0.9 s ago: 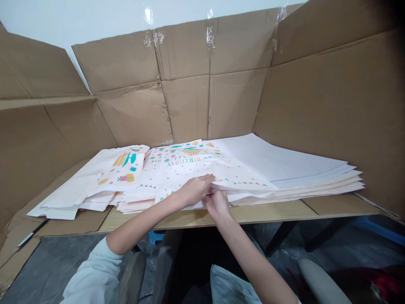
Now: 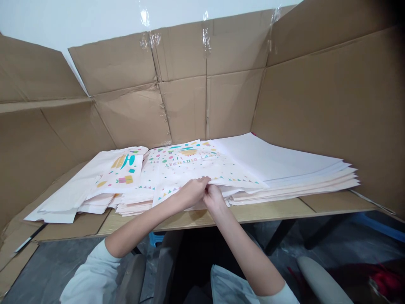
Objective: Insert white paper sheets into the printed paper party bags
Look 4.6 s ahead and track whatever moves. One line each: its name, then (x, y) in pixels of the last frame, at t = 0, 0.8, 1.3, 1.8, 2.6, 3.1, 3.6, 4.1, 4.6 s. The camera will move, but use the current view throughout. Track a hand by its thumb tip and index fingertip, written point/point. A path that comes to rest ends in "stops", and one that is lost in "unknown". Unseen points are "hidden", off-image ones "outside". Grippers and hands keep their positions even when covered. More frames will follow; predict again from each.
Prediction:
printed birthday paper bag: (201, 171) (200, 172) (197, 172) (196, 172) (187, 171) (180, 168) (179, 168) stops
left hand: (203, 188)/(210, 184) (203, 189)/(211, 183) (203, 190)/(208, 192) (199, 192)/(209, 188) (171, 182)/(169, 176) (153, 177)/(153, 173) (155, 168)/(152, 164) (151, 170)/(152, 165) (91, 188)/(82, 183)
right hand: (203, 185)/(206, 177) (202, 183)/(205, 175) (202, 177)/(201, 171) (198, 182)/(198, 175) (232, 174)/(232, 167) (216, 174)/(216, 168) (217, 177)/(216, 170) (218, 177)/(217, 172) (205, 173)/(203, 168)

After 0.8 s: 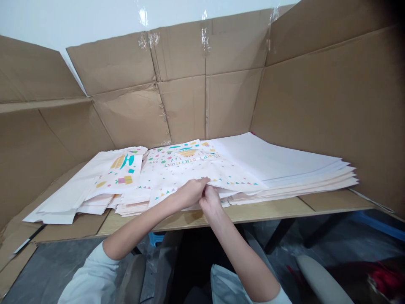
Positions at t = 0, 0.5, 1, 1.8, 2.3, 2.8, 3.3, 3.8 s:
printed birthday paper bag: (199, 172) (197, 172) (195, 172) (187, 171) (179, 168) (178, 168) stops
left hand: (203, 189)/(211, 183) (203, 190)/(208, 192) (198, 192)/(209, 188) (170, 182)/(169, 176) (153, 177)/(153, 174) (155, 168)/(152, 165) (150, 170)/(152, 165) (91, 189)/(82, 184)
right hand: (201, 183)/(205, 175) (202, 177)/(201, 171) (198, 182)/(197, 175) (231, 174)/(232, 167) (216, 174)/(216, 168) (216, 177)/(216, 170) (217, 177)/(216, 172) (204, 173)/(203, 168)

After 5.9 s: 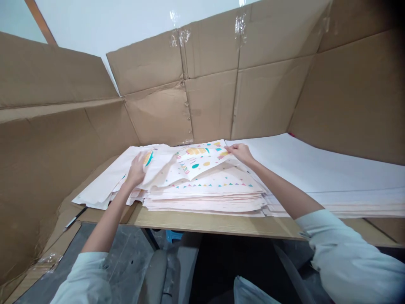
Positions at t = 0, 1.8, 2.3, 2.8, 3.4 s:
printed birthday paper bag: (180, 164) (151, 181) (168, 175) (166, 172) (158, 167)
right hand: (226, 147)/(229, 154) (198, 163)/(196, 165) (215, 165)/(209, 166) (216, 169)/(213, 168) (203, 170)/(205, 164)

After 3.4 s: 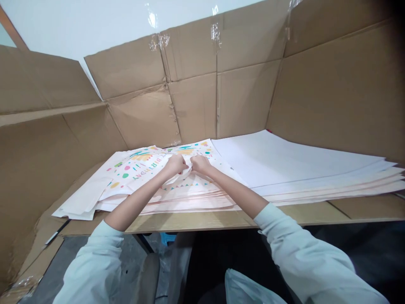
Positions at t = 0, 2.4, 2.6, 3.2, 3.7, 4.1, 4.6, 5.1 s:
printed birthday paper bag: (144, 171) (156, 172) (156, 175) (153, 176) (151, 172) stops
left hand: (187, 168)/(185, 170) (151, 195)/(154, 186) (150, 195)/(153, 187) (202, 187)/(190, 187) (207, 177)/(209, 173) (226, 199)/(238, 195) (230, 183)/(229, 182) (245, 184)/(245, 178)

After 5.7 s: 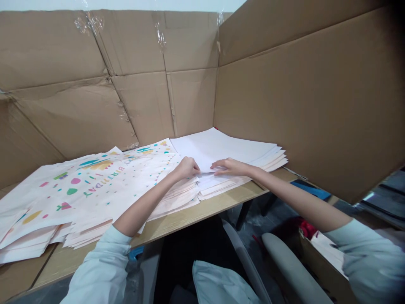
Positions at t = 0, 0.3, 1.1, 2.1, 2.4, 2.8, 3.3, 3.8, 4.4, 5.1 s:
white paper sheet: (218, 150) (218, 149) (220, 149) (220, 149) (220, 148) (220, 147) (221, 147) (220, 146) (214, 131) (213, 165)
left hand: (199, 172)/(200, 174) (203, 174)/(197, 171) (207, 184)/(205, 177) (201, 173)/(201, 177) (199, 169)/(199, 174) (200, 171)/(203, 172) (205, 174)/(205, 175) (208, 175)/(205, 173) (177, 155)/(184, 156) (163, 160)/(162, 157)
right hand: (215, 174)/(211, 169) (213, 170)/(209, 168) (223, 155)/(216, 148) (220, 168)/(217, 168) unknown

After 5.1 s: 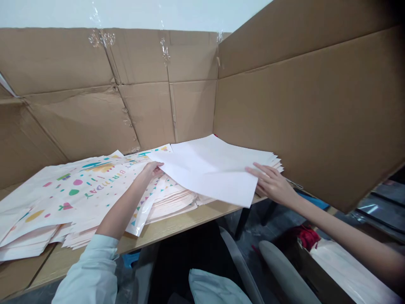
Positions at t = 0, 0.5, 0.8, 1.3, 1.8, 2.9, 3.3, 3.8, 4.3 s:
white paper sheet: (212, 171) (202, 166) (212, 161) (210, 161) (216, 161) (217, 158) (218, 170) (214, 163) (206, 161)
left hand: (164, 165)/(162, 161) (160, 175)/(159, 170) (180, 179)/(180, 172) (184, 180)/(185, 172) unknown
right hand: (255, 183)/(249, 181) (241, 141)/(238, 138) (196, 161)/(191, 163) (191, 169)/(185, 171) (180, 183)/(176, 168) (214, 162)/(210, 163) (221, 200)/(199, 193) (189, 186)/(179, 183) (183, 181)/(177, 180)

